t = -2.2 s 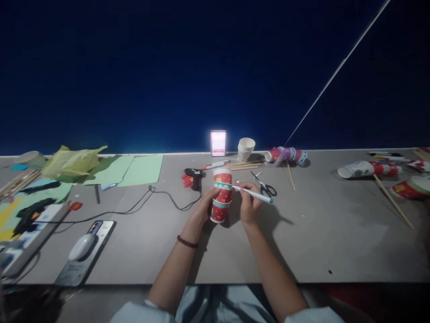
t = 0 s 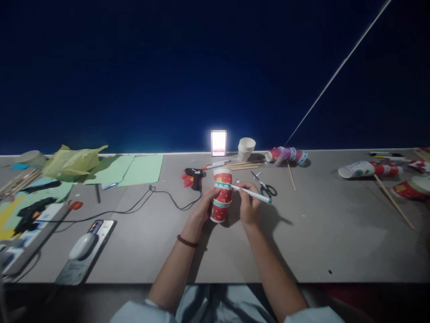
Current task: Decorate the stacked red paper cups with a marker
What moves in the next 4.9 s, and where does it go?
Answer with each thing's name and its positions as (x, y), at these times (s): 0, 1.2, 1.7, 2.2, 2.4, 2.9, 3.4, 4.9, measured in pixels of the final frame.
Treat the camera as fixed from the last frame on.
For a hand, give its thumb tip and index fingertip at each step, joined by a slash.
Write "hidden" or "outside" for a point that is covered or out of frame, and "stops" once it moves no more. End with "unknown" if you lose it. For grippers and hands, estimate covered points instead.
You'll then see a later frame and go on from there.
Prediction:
stacked red paper cups: (222, 196) (220, 194) (219, 193) (220, 193) (223, 196) (216, 201) (214, 185) (217, 192)
white marker with teal end: (252, 194) (254, 191) (253, 190) (248, 195) (251, 192) (239, 194) (241, 191) (243, 196)
left hand: (221, 188)/(228, 188) (217, 186)/(225, 190) (216, 185)/(225, 189) (216, 186)/(225, 188) (216, 188)/(227, 190) (207, 184)/(222, 188) (209, 191)/(211, 190) (214, 183)/(222, 186)
right hand: (241, 189)/(238, 188) (244, 185)/(243, 184) (245, 183)/(243, 182) (236, 190)/(235, 185) (241, 187)/(237, 183) (228, 194)/(228, 182) (225, 192)/(233, 178) (232, 190)/(231, 186)

